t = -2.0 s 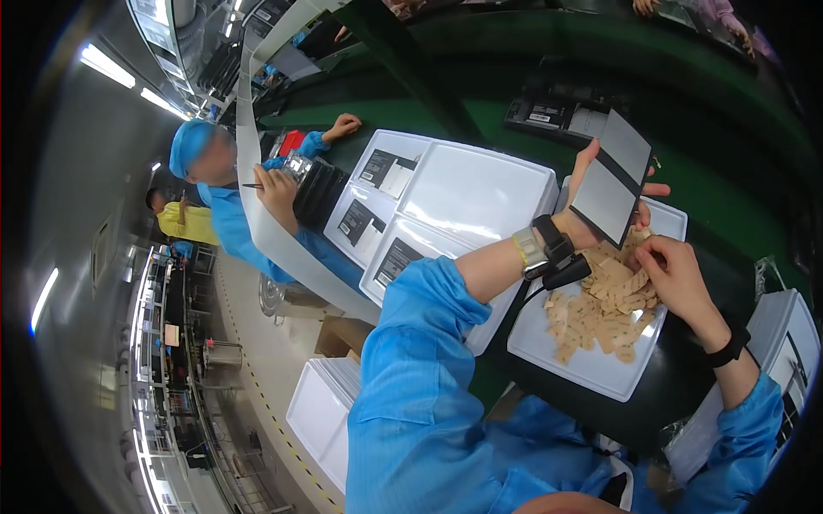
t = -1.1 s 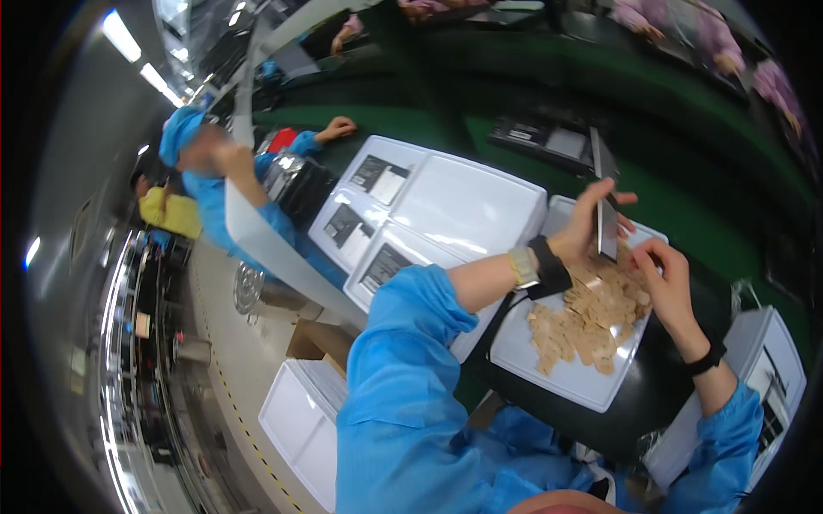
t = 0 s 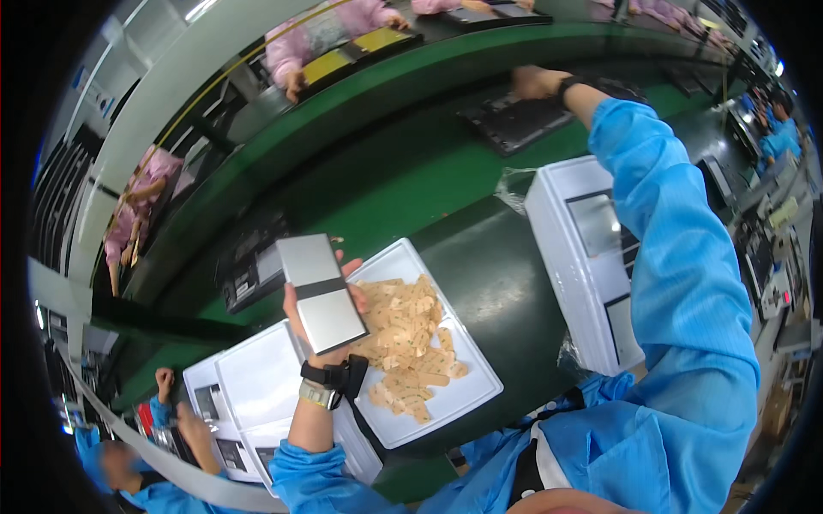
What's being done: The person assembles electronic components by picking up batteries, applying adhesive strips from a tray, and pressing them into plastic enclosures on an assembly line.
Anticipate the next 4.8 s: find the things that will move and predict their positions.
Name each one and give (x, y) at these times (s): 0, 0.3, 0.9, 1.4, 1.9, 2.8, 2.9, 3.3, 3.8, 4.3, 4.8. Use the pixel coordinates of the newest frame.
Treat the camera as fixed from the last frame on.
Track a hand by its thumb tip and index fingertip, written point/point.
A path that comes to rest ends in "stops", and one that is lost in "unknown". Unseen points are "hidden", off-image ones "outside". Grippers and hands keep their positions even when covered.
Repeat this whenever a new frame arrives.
flat black and silver battery: (321, 293) (313, 281) (335, 280) (392, 192) (482, 128) (430, 172) (431, 173) (427, 177) (415, 183) (402, 198) (408, 206)
black plastic enclosure: (517, 118) (544, 110) (487, 142) (449, 162) (432, 168) (425, 170) (427, 172) (416, 176) (404, 179) (392, 193) (399, 198)
flat black and silver battery: (267, 460) (267, 460) (267, 460) (267, 460) (267, 460) (267, 460) (267, 460) (267, 460) (267, 460) (267, 460) (300, 453)
left hand: (285, 277)/(341, 246) (305, 268)/(361, 242) (330, 255)/(376, 234) (421, 197)/(370, 155) (459, 185)/(443, 178) (412, 210)/(384, 159) (411, 210)/(383, 159) (405, 217)/(380, 167) (405, 218)/(374, 175) (381, 217)/(356, 192) (311, 454)/(278, 425)
right hand: (514, 88)/(519, 83) (572, 97)/(583, 79) (530, 127)/(536, 116) (387, 110)/(383, 107) (504, 95)/(505, 79) (448, 153)/(443, 135) (448, 154)/(444, 136) (470, 182)/(438, 140) (464, 189)/(431, 150) (460, 185)/(451, 163) (425, 307)/(423, 297)

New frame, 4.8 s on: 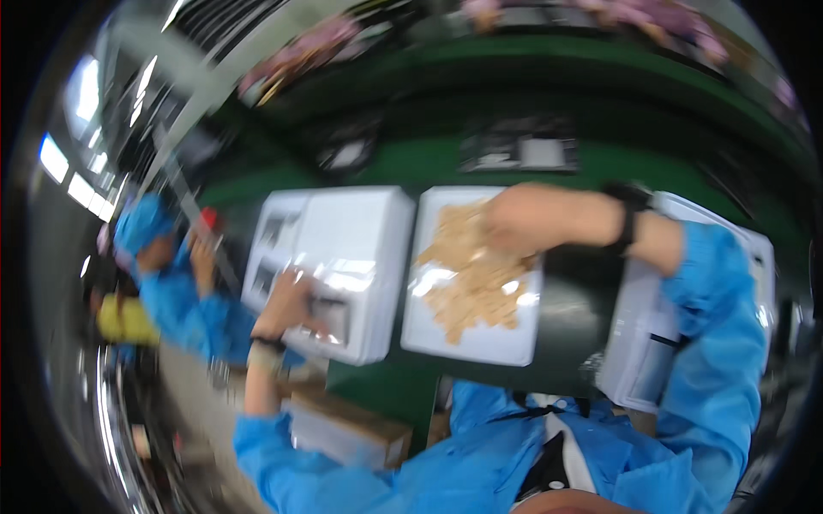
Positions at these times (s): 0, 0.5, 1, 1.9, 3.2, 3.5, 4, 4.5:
flat black and silver battery: (316, 316) (431, 176) (479, 194) (475, 180) (467, 199) (453, 185) (467, 193) (438, 177)
left hand: (324, 323)/(313, 284) (422, 169)/(426, 159) (468, 184)/(468, 173) (459, 185)/(464, 184) (477, 198)/(476, 166) (443, 169)/(456, 162) (470, 191)/(468, 182) (422, 151)/(463, 158)
right hand: (502, 244)/(504, 237) (460, 168)/(465, 158) (506, 163)/(510, 155) (486, 192)/(487, 190) (480, 196)/(478, 188) (483, 194)/(485, 193) (473, 215)/(478, 213) (503, 194)/(501, 187)

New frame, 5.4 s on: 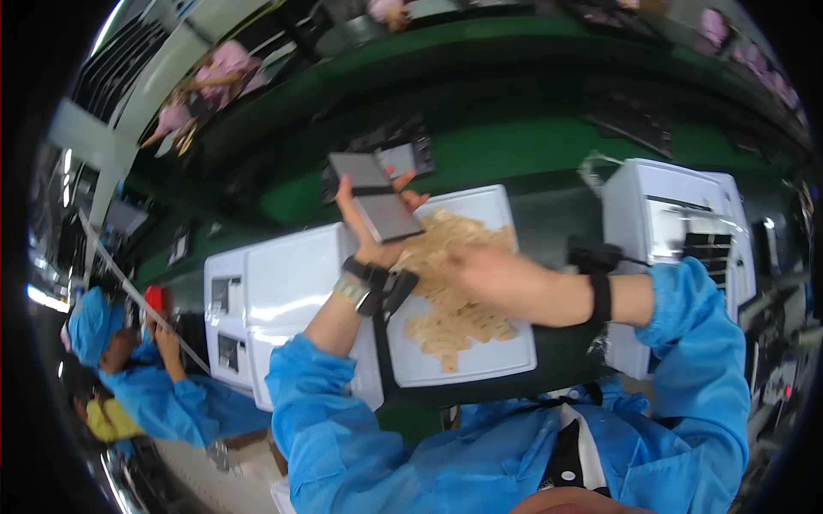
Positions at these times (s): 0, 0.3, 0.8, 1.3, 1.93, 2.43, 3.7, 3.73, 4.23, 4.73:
flat black and silver battery: (374, 195) (395, 199) (403, 189) (454, 131) (631, 83) (605, 88) (552, 106) (542, 108) (518, 226) (518, 226)
black plastic enclosure: (630, 123) (630, 123) (608, 117) (555, 124) (554, 109) (553, 110) (535, 103) (526, 106) (507, 219) (507, 219)
left hand: (341, 175)/(395, 165) (343, 179)/(393, 169) (354, 187)/(402, 170) (389, 132)/(426, 128) (557, 114)/(527, 81) (546, 122)/(544, 103) (511, 150)/(489, 103) (512, 150)/(489, 106) (428, 162)/(412, 138) (249, 305)/(241, 309)
right hand: (466, 279)/(460, 274) (463, 222)/(487, 197) (642, 135)/(658, 125) (593, 119)/(595, 97) (615, 83)/(610, 63) (581, 96)/(584, 82) (565, 145)/(545, 102) (564, 146)/(543, 104) (560, 129)/(556, 120) (510, 372)/(490, 367)

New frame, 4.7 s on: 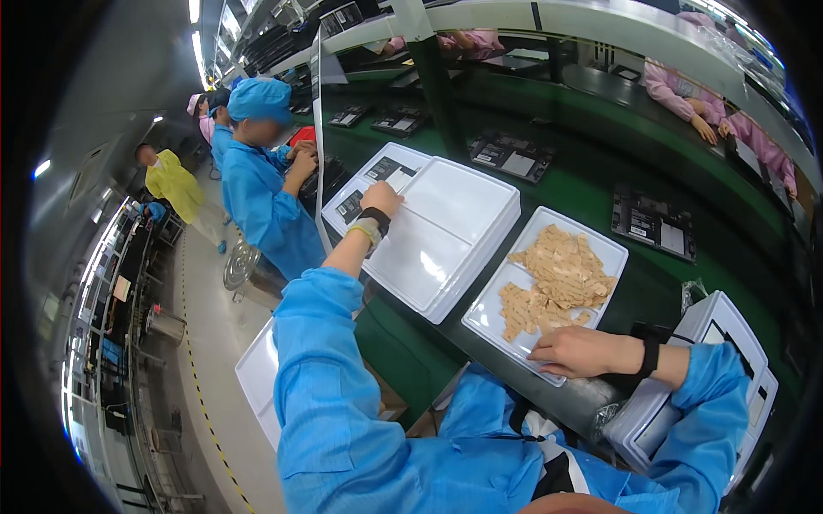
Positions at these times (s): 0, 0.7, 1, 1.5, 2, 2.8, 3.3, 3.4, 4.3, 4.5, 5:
white two-compartment plastic tray: (436, 235) (275, 216) (269, 397) (296, 392) (302, 332) (302, 332) (302, 332) (302, 332) (302, 332) (302, 332) hidden
flat black and silver battery: hidden (395, 279) (395, 279) (395, 279) (423, 264) (589, 224) (588, 214) (587, 218) (579, 198) (581, 200) (556, 190)
left hand: (401, 197)/(391, 195) (208, 221)/(216, 232) (229, 382)/(233, 388) (256, 401)/(250, 405) (402, 279)/(412, 236) (578, 223)/(576, 204) (589, 236)/(578, 203) (590, 242)/(580, 206) (573, 199)/(564, 194) (574, 202)/(563, 196) (525, 174)/(537, 179)
right hand: (545, 373)/(535, 360) (546, 388)/(530, 376) (547, 388)/(530, 377) (548, 387)/(533, 375) (542, 386)/(542, 376) (616, 216)/(616, 211) (600, 228)/(600, 224) (598, 230)/(598, 225) (586, 246)/(583, 239) (580, 248)/(579, 239) (570, 289)/(571, 283)

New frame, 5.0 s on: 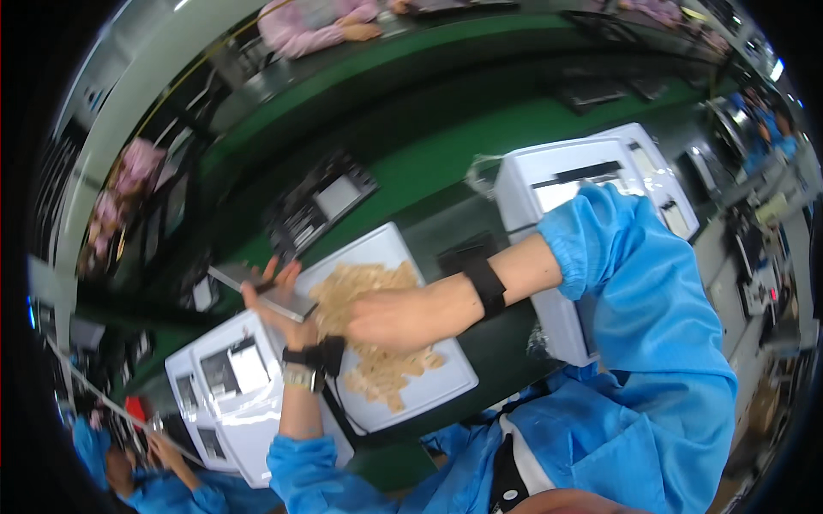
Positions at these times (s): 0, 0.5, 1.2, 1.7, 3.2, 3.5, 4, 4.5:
flat black and silver battery: (262, 293) (286, 266) (284, 271) (281, 271) (462, 115) (444, 130) (437, 135) (426, 146)
black plastic enclosure: (592, 90) (592, 90) (551, 89) (495, 109) (438, 137) (436, 133) (426, 135) (411, 141)
left hand: (242, 279)/(258, 261) (251, 273)/(268, 253) (255, 290)/(271, 264) (261, 284)/(273, 259) (438, 137)/(428, 113) (419, 169)/(390, 116) (409, 179)/(390, 126) (421, 179)/(397, 141)
right hand: (380, 332)/(375, 325) (561, 45)/(565, 42) (564, 100)/(571, 101) (535, 84)/(549, 77) (480, 104)/(482, 86) (456, 122)/(456, 107) (470, 159)/(445, 111) (461, 166)/(438, 128)

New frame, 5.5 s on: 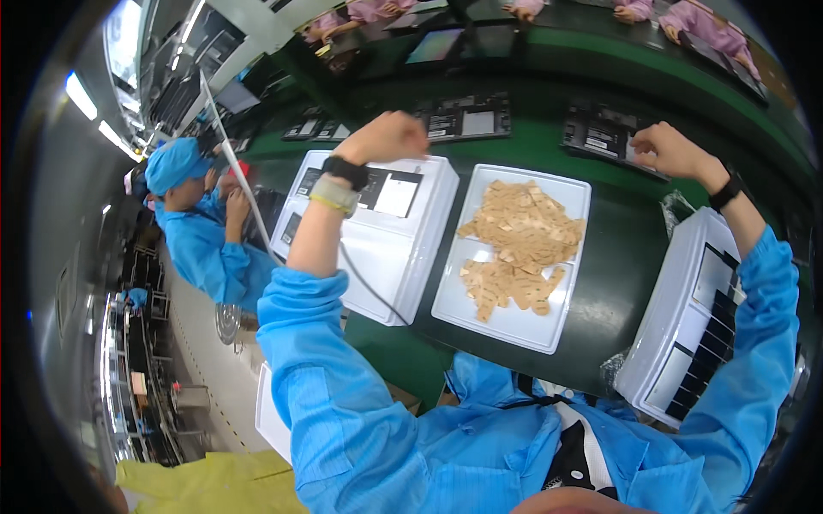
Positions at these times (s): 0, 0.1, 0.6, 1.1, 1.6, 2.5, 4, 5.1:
flat black and silver battery: (383, 191) (383, 191) (433, 149) (536, 174) (541, 170) (527, 156) (465, 137) (721, 151)
black plastic enclosure: hidden hidden (789, 222) (789, 222) (789, 222) (789, 222) (778, 223) (721, 170)
left hand: (430, 155)/(429, 139) (384, 194)/(387, 162) (429, 139)/(420, 112) (534, 158)/(527, 142) (554, 175)/(531, 142) (538, 154)/(528, 136) (439, 109)/(467, 113) (714, 168)/(721, 115)
right hand: (641, 162)/(639, 149) (608, 179)/(602, 164) (552, 178)/(547, 161) (583, 148)/(575, 137) (566, 167)/(564, 164) (562, 177)/(558, 172) (795, 237)/(800, 244) (741, 147)/(739, 125)

